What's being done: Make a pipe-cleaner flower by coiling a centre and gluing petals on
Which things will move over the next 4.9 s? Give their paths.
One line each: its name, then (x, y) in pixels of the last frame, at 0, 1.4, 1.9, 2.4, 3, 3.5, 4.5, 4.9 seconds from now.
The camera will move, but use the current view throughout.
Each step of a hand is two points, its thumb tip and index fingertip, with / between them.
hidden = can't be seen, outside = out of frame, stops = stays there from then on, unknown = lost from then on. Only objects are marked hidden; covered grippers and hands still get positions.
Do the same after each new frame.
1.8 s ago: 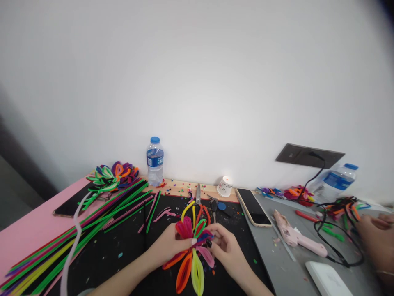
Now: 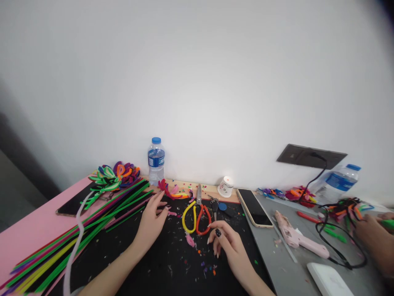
black pipe cleaner: hidden hidden (136, 232) (161, 241) (192, 252) (197, 246) (196, 240) (204, 243)
short green pipe cleaner: hidden (153, 212) (145, 230) (168, 238) (199, 249) (204, 246) (211, 232) (211, 232)
short pink pipe cleaner: hidden hidden (155, 220) (173, 233) (200, 253) (206, 247) (219, 234) (197, 255)
left hand: (169, 207)/(167, 192) (149, 220)/(143, 224) (138, 240)/(135, 243) unknown
right hand: (218, 230)/(211, 229) (216, 232)/(207, 242) (215, 232)/(207, 243) (211, 234)/(207, 247) (207, 234)/(205, 242) (211, 234)/(211, 238) (228, 218)/(231, 221) (210, 234)/(211, 237)

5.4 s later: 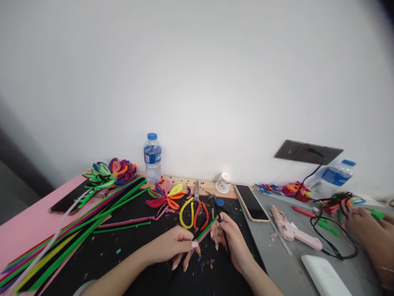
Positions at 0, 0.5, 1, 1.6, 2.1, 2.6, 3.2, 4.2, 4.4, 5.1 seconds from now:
black pipe cleaner: (203, 226) (203, 230) (201, 229) (199, 235) (198, 239) (199, 237) (201, 229) (199, 235) stops
left hand: (199, 242)/(198, 257) (200, 256)/(190, 266) (197, 230)/(193, 241) (193, 230)/(189, 236) (193, 233)/(192, 239) (196, 231)/(190, 241) (197, 230)/(198, 219) (200, 249)/(199, 267) (200, 254)/(198, 270) (205, 247)/(196, 266)
right hand: (217, 219)/(217, 227) (209, 227)/(211, 234) (209, 225)/(212, 236) (202, 238)/(204, 249) (203, 234)/(200, 255) (202, 235)/(203, 250) (207, 230)/(209, 239) (202, 240)/(201, 254) (202, 240)/(203, 259) (203, 240)/(202, 248)

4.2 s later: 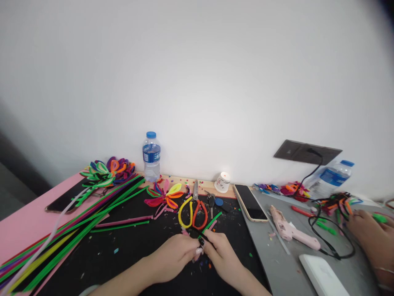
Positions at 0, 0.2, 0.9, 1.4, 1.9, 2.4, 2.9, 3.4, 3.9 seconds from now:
black pipe cleaner: (198, 235) (198, 235) (201, 235) (199, 229) (197, 224) (197, 225) (193, 230) (194, 228) (194, 233)
left hand: (199, 249)/(197, 267) (199, 253)/(197, 270) (204, 246)/(195, 266) (201, 238)/(201, 227) (191, 218)/(192, 232) (193, 223)/(195, 224) (198, 230)/(201, 235) (193, 225)/(193, 239) (195, 229)/(197, 243)
right hand: (201, 239)/(200, 254) (201, 240)/(202, 259) (202, 240)/(201, 248) (206, 228)/(209, 239) (210, 226)/(206, 241) (209, 231)/(202, 235) (204, 237)/(198, 240) (204, 235)/(204, 244) (202, 238)/(201, 240)

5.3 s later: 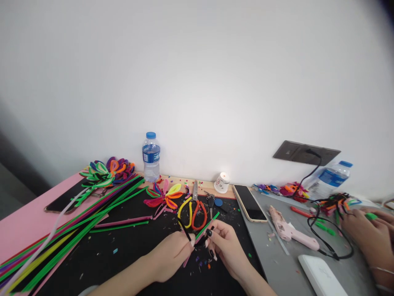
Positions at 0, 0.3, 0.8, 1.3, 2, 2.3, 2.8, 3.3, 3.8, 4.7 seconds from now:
black pipe cleaner: (196, 243) (197, 247) (201, 244) (203, 241) (203, 236) (203, 236) (203, 236) (203, 239) (202, 239) (203, 236)
left hand: (195, 239)/(192, 259) (196, 258)/(191, 274) (196, 251)/(202, 255) (198, 255)/(205, 235) (195, 247)/(192, 250) (196, 248)/(192, 251) (197, 248)/(192, 252) (197, 251)/(200, 242) (198, 253)/(202, 246) (195, 249)/(192, 256)
right hand: (207, 230)/(208, 236) (202, 242)/(206, 247) (207, 232)/(209, 238) (210, 227)/(209, 235) (211, 227)/(215, 232) stops

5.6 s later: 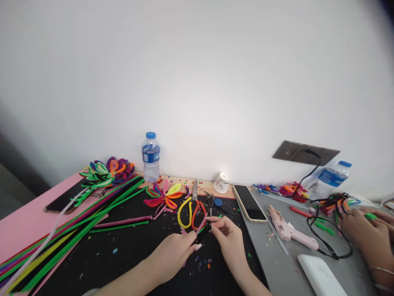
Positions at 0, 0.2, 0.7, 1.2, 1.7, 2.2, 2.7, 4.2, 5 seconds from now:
black pipe cleaner: (203, 233) (203, 233) (202, 233) (202, 231) (202, 233) (202, 233) (202, 237) (202, 233) (202, 241)
left hand: (196, 243)/(193, 251) (196, 246)/(197, 245) (198, 244)/(199, 246) (196, 238)/(193, 249) (195, 241)/(193, 248) (195, 241)/(192, 247) (198, 251)/(198, 247) (196, 235)/(185, 251) (198, 235)/(190, 258)
right hand: (210, 225)/(214, 232) (210, 224)/(214, 231) (211, 225)/(215, 232) (217, 218)/(216, 220) (210, 224)/(210, 222) (210, 224)/(212, 223) (210, 224)/(212, 227) (211, 225)/(210, 229) (204, 245)/(199, 240)

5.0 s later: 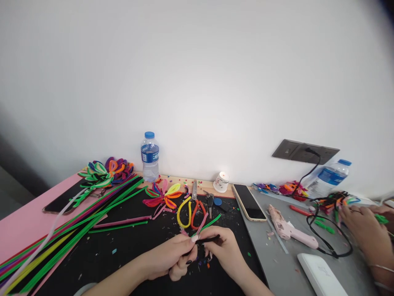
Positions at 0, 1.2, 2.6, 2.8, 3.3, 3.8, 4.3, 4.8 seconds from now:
black pipe cleaner: (202, 241) (201, 237) (201, 246) (200, 250) (200, 254) (200, 252) (199, 249) (203, 242)
left hand: (198, 235)/(189, 258) (197, 231)/(196, 247) (199, 244)/(189, 249) (200, 248)/(189, 253) (200, 249)/(189, 258) (201, 254)/(190, 262) (200, 247)/(192, 267) (201, 238)/(197, 256)
right hand: (204, 244)/(199, 240) (206, 238)/(202, 236) (204, 246)/(202, 243) (199, 254)/(202, 250) (197, 258)/(200, 259) (195, 254)/(200, 261) (194, 254)/(199, 259) (204, 234)/(205, 251)

